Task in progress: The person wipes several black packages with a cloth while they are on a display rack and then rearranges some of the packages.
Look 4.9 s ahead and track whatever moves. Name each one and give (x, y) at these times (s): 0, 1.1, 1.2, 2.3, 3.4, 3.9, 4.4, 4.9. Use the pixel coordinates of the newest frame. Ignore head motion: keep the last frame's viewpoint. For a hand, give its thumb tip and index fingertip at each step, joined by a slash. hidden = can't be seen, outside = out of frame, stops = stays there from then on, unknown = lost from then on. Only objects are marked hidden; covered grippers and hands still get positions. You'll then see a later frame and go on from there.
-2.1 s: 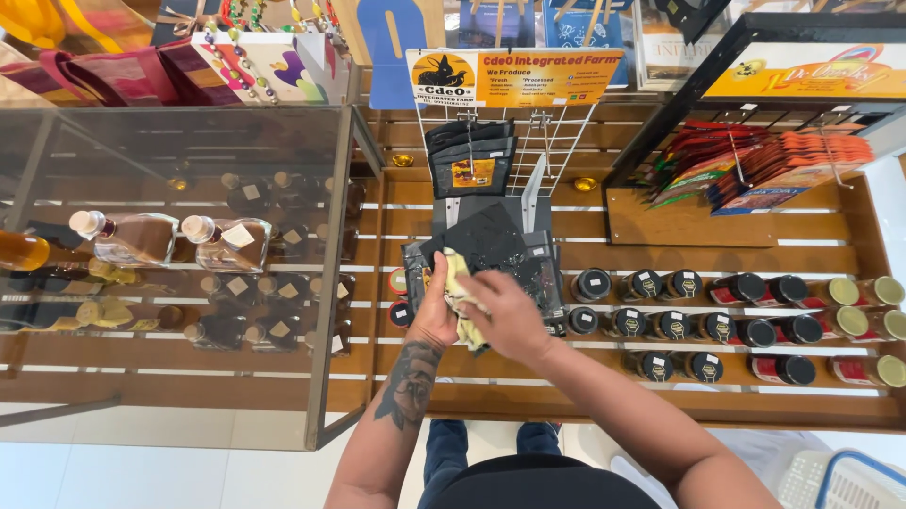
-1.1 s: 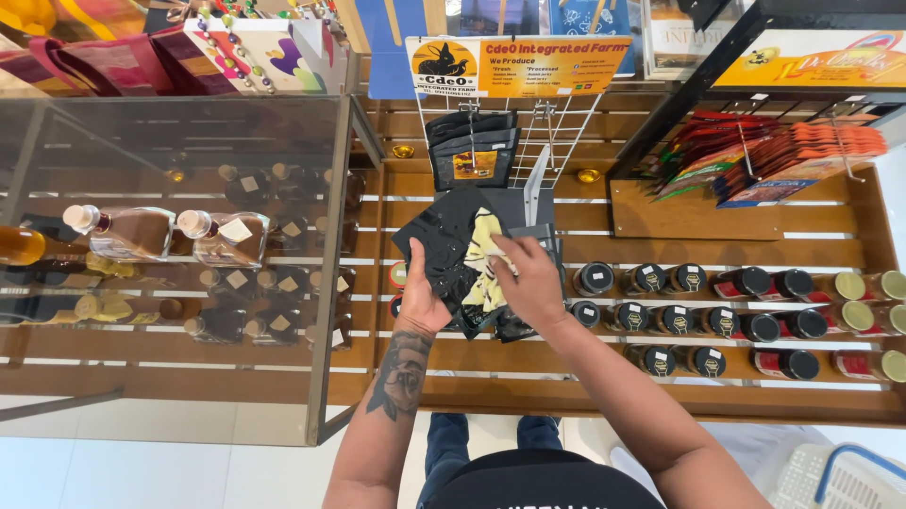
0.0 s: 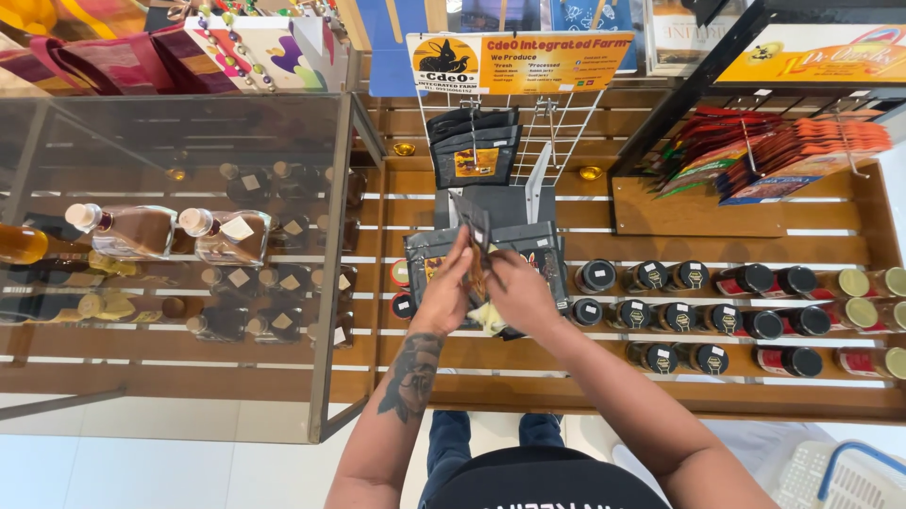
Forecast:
yellow patterned cloth: (488, 314) (514, 269) (514, 269) (520, 241) (503, 200) (480, 280) (474, 309) (485, 303)
black pouch with orange label: (474, 247) (472, 225) (472, 226) (472, 207) (467, 168) stops
left hand: (472, 248)/(466, 226) (438, 240)/(422, 223) (438, 239)/(423, 222) (439, 215)/(426, 201) (444, 173)/(420, 148) (427, 268)/(406, 258) (421, 293)/(406, 283) (432, 294)/(425, 286)
right hand: (486, 275)/(484, 263) (504, 227)/(508, 229) (503, 226)/(509, 229) (506, 198)/(513, 204) (504, 156)/(509, 159) (489, 255)/(490, 244) (477, 300)/(478, 283) (498, 291)/(491, 277)

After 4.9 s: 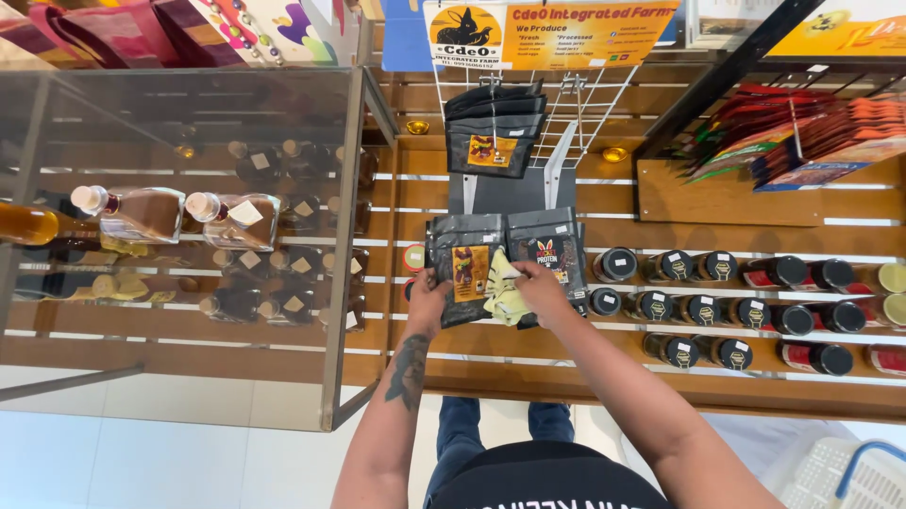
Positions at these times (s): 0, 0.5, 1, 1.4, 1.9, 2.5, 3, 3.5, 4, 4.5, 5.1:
yellow patterned cloth: (505, 290) (504, 289) (512, 264) (517, 217) (563, 260) (538, 277) (521, 238) (510, 245) (513, 301) (545, 293) (562, 268)
black pouch with orange label: (469, 269) (484, 257) (496, 277) (506, 277) (497, 254) (513, 234) (489, 248) (478, 221) (494, 238) (500, 242) (504, 219)
left hand: (451, 279)/(444, 270) (457, 259)/(473, 264) (500, 273)/(497, 269) (508, 282)/(499, 265) (461, 239)/(475, 243) (519, 247)/(494, 222) (499, 271)/(492, 251) (483, 254)/(479, 237) (475, 247)/(504, 238) (483, 255)/(451, 235) (470, 236)/(459, 217)
right hand: (519, 279)/(512, 264) (487, 324)/(472, 290) (523, 276)/(513, 249) (533, 229)/(517, 204) (564, 252)/(563, 230) (533, 268)/(540, 244) (523, 253)/(515, 233) (509, 270)/(506, 254) (498, 291)/(503, 264) (535, 258)/(530, 252) (552, 232)/(551, 232)

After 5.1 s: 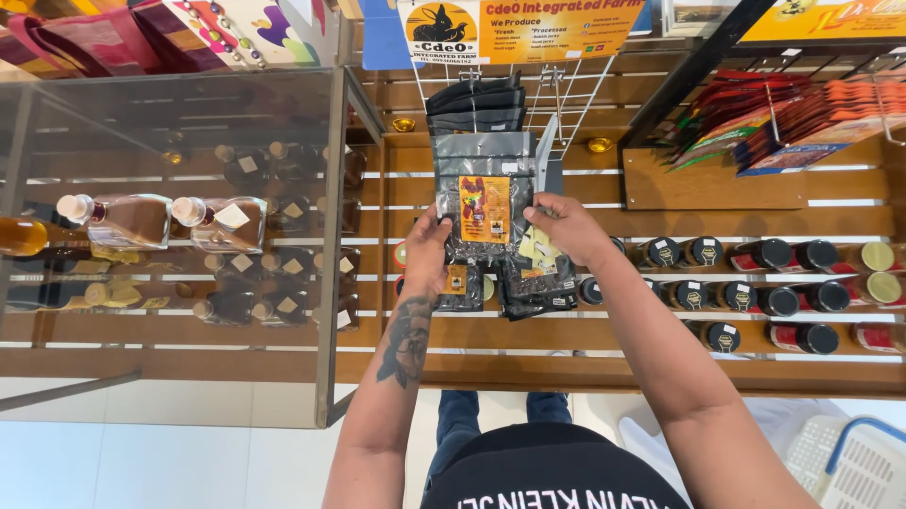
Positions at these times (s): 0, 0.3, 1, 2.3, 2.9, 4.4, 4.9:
yellow patterned cloth: (539, 247) (537, 247) (531, 217) (495, 278) (491, 299) (521, 244) (541, 271)
black pouch with orange label: (483, 204) (480, 203) (476, 178) (474, 138) stops
black pouch with orange label: (459, 286) (459, 286) (459, 286) (449, 269) (451, 266) (472, 243) (487, 243)
left hand: (449, 223)/(438, 204) (448, 223)/(435, 205) (446, 195)/(434, 179) (434, 254)/(416, 245) (434, 265)/(431, 262) (435, 234)/(452, 232) (454, 228)/(445, 224)
right hand: (527, 213)/(526, 213) (524, 213)/(524, 212) (519, 189)/(525, 181) (493, 258)/(493, 247) (490, 280)/(493, 271) (531, 246)/(530, 229) (527, 255)/(529, 233)

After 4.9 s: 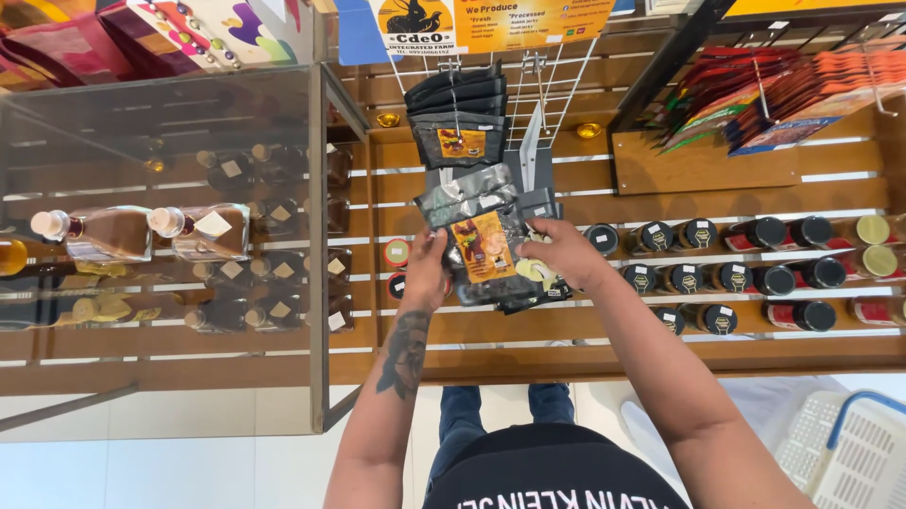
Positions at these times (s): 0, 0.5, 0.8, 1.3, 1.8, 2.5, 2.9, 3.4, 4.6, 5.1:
yellow patterned cloth: (535, 266) (477, 246) (475, 234) (489, 198) (507, 241) (512, 271) (518, 250) (516, 246) (507, 180) (506, 177)
black pouch with orange label: (478, 240) (477, 201) (470, 210) (461, 232) (451, 229) (463, 216) (467, 198) (463, 197) (456, 146) (457, 144)
left hand: (444, 226)/(436, 221) (442, 229)/(448, 221) (451, 231)/(459, 221) (449, 240)/(453, 229) (429, 234)/(429, 223) (448, 230)/(422, 211) (437, 221)/(422, 204) (433, 221)/(417, 205) (431, 135)/(418, 113) (429, 134)/(413, 118)
right hand: (520, 251)/(522, 228) (479, 268)/(463, 246) (479, 249)/(470, 231) (492, 215)/(485, 193) (509, 255)/(505, 224) (502, 233)/(495, 231) (507, 205)/(506, 215) (503, 203)/(504, 212) (497, 133)/(505, 144) (499, 128)/(503, 134)

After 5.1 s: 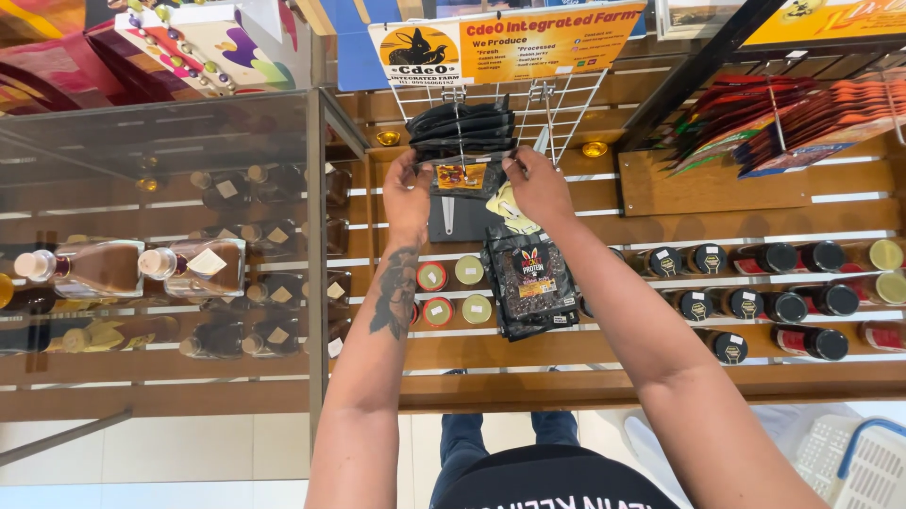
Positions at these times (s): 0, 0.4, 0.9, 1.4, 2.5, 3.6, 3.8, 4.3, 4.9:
yellow patterned cloth: (511, 211) (510, 228) (550, 282) (545, 290) (576, 268) (515, 256) (514, 233) (517, 279) (536, 246)
black pouch with rabbit logo: (534, 271) (534, 271) (532, 268) (525, 265) (517, 277) (515, 283) (511, 287) (506, 253) (506, 271)
left hand: (431, 166)/(415, 149) (431, 185)/(403, 162) (475, 269)/(464, 257) (499, 277)/(483, 267) (499, 277)/(497, 272) (504, 302)/(502, 283) (506, 302)/(502, 283) (456, 246)/(490, 250) (460, 247)/(499, 254)
right hand: (504, 162)/(508, 167) (507, 187)/(513, 172) (555, 254)/(565, 235) (551, 285)/(562, 273) (590, 272)/(590, 252) (511, 282)/(489, 261) (518, 258)/(498, 239) (503, 307)/(482, 282) (538, 277)/(521, 250)

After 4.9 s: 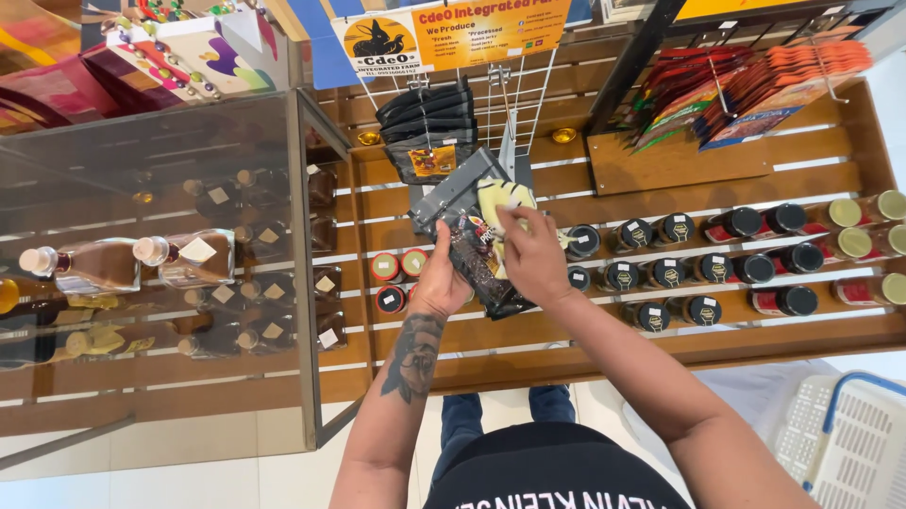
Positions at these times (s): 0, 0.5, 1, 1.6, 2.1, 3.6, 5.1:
yellow patterned cloth: (507, 209) (485, 253) (567, 254) (497, 252) (506, 216) (507, 239) (569, 239)
black pouch with rabbit logo: (478, 233) (479, 220) (491, 241) (481, 219) (499, 231) (480, 221) (512, 202)
left hand: (436, 216)/(475, 222) (430, 216)/(466, 222) (452, 216)/(473, 230) (476, 215)/(471, 205) (493, 260)/(486, 230) (465, 228)/(459, 215) (471, 219)/(458, 194)
right hand: (511, 239)/(493, 214) (486, 284)/(464, 258) (550, 242)/(549, 222) (500, 279)/(505, 255) (500, 241)/(492, 221) (507, 266)/(498, 249) (560, 201)/(558, 191)

